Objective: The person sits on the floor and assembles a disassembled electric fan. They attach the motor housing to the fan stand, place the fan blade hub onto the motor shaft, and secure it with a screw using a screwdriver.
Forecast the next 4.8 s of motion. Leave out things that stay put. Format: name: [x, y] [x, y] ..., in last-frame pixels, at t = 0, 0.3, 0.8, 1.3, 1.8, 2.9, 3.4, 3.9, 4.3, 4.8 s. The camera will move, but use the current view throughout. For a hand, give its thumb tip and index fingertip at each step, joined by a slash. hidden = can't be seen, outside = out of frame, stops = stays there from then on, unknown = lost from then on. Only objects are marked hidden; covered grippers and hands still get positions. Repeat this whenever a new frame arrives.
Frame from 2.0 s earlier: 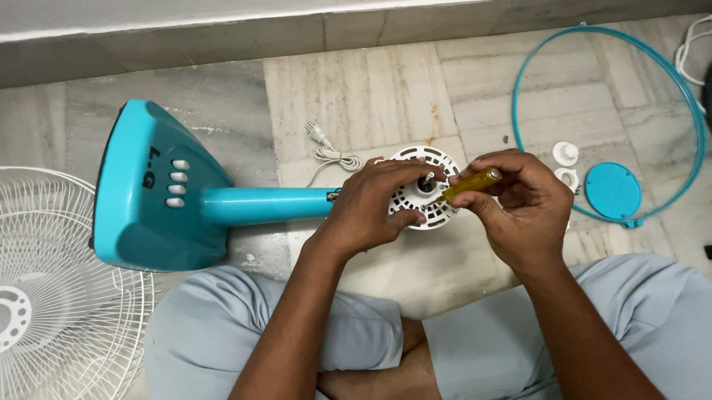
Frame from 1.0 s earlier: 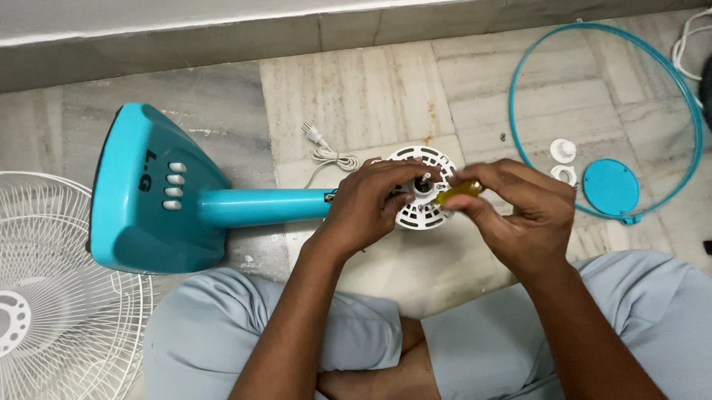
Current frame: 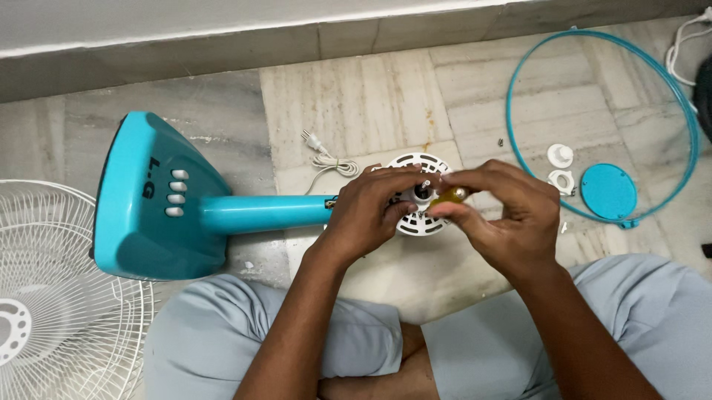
yellow-handled screwdriver: [449, 198] [444, 202] [442, 203] [442, 202] [439, 198] [443, 199] [432, 199] [436, 199] stops
left hand: [414, 211]/[429, 179] [413, 211]/[428, 177] [412, 210]/[427, 176] [412, 212]/[426, 180] [412, 213]/[426, 180] [425, 210]/[429, 194] [420, 214]/[433, 195] [418, 210]/[433, 199] [435, 213]/[428, 194] [439, 223]/[426, 200]
right hand: [434, 203]/[444, 171] [448, 206]/[445, 178] [445, 204]/[446, 173] [457, 203]/[443, 173] [436, 210]/[440, 171] [440, 220]/[445, 173] [440, 204]/[432, 176] [450, 204]/[435, 184] [434, 216]/[459, 193] [443, 209]/[448, 186]

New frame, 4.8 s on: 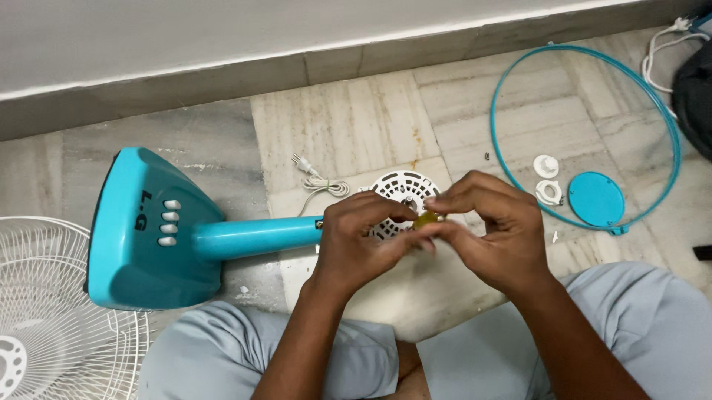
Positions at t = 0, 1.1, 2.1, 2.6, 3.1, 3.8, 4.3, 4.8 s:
yellow-handled screwdriver: [426, 221] hidden [437, 208] [460, 196] [463, 193] [483, 224] [487, 184] [480, 188]
left hand: [428, 241]/[413, 219] [407, 228]/[422, 221] [416, 225]/[392, 217] [418, 265]/[389, 159] [413, 262]/[384, 166] [409, 262]/[393, 173] [412, 218]/[416, 195] [402, 193]/[408, 189]
right hand: [430, 227]/[434, 205] [429, 219]/[419, 196] [424, 223]/[430, 183] [467, 184]/[466, 174] [476, 178]/[470, 172] [479, 168]/[468, 183] [454, 180]/[457, 166] [473, 182]/[485, 154]

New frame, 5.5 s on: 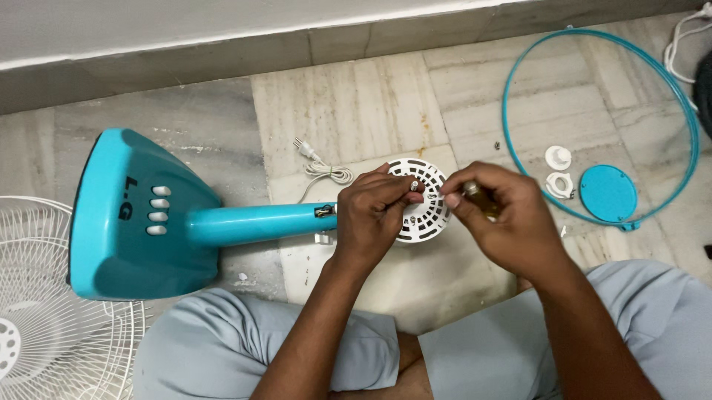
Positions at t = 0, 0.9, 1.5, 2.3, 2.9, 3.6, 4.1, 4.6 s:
yellow-handled screwdriver: [478, 198] [453, 194] [456, 193] [436, 194] [437, 201] [426, 209] [444, 196] [438, 203]
right hand: [445, 202]/[445, 194] [447, 199]/[446, 179] [450, 200]/[445, 176] [418, 207]/[424, 173] [434, 198]/[438, 167] [415, 209]/[414, 172] [422, 207]/[448, 156] [419, 214]/[427, 182]

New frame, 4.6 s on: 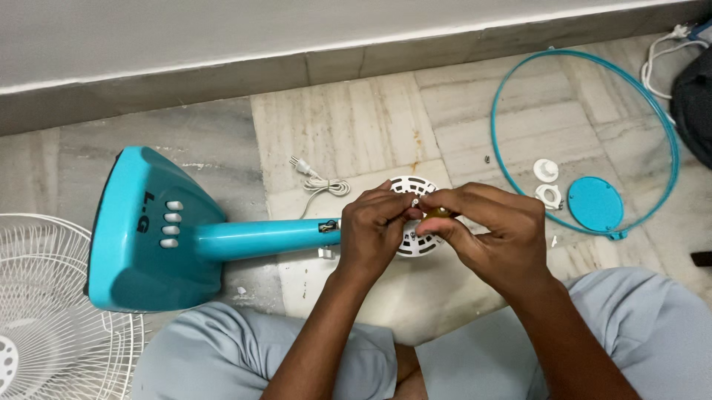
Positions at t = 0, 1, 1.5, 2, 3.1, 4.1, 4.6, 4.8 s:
right hand: [420, 224]/[427, 194] [416, 215]/[436, 203] [448, 217]/[423, 193] [441, 212]/[427, 197] [444, 208]/[432, 195] [441, 212]/[440, 179] [447, 207]/[444, 190] [447, 207]/[443, 191]

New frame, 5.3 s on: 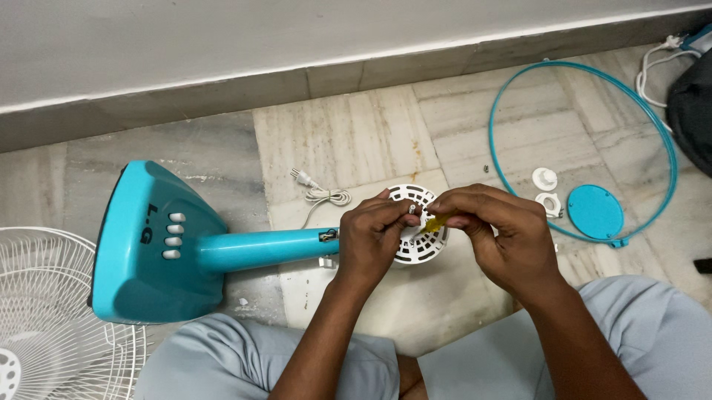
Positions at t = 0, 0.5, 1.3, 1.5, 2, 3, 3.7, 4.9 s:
yellow-handled screwdriver: [434, 223] [431, 227] [440, 219] [428, 231] [434, 220] [428, 228] [442, 210] [487, 164]
left hand: [406, 213]/[417, 202] [406, 212]/[416, 201] [404, 215]/[414, 201] [405, 212]/[415, 202] [402, 215]/[413, 203] [402, 220]/[417, 203] [408, 229]/[412, 209] [418, 276]/[392, 179]
right hand: [447, 214]/[437, 202] [445, 217]/[435, 204] [416, 224]/[430, 198] [454, 231]/[420, 202] [418, 226]/[425, 199] [413, 240]/[431, 219] [437, 204]/[456, 198] [480, 172]/[485, 166]

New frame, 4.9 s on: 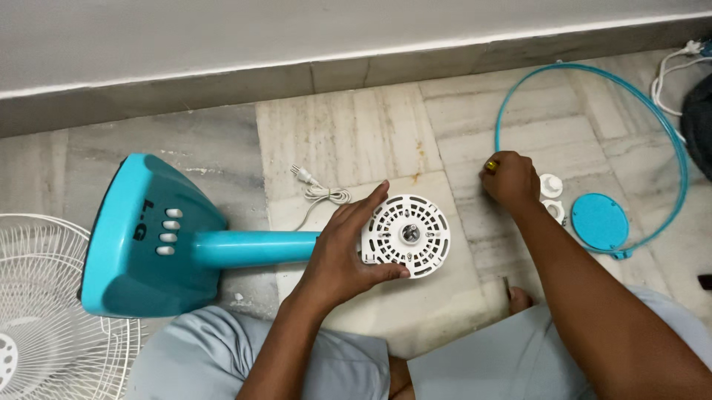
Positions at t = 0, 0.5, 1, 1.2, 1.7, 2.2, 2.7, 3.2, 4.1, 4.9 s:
yellow-handled screwdriver: [491, 167] [495, 161] [479, 208] [476, 194] [458, 212] [435, 221] [436, 223] [436, 228] [447, 223] [444, 233]
small metal screw: hidden [481, 169] [438, 210] [440, 198] [423, 219] hidden hidden hidden hidden hidden
left hand: [406, 282]/[385, 181] [398, 303]/[395, 190] [401, 295]/[398, 203] [404, 294]/[399, 201] [403, 294]/[400, 204] [402, 293]/[401, 204] [402, 295]/[399, 203] stops
right hand: [483, 175]/[489, 169] [496, 170]/[492, 160] [454, 200]/[449, 202] [444, 189]/[439, 193] [435, 218]/[426, 212] [438, 226]/[419, 217] [440, 225]/[418, 210] [429, 233]/[416, 220] [419, 223]/[415, 212] [423, 235]/[409, 219]

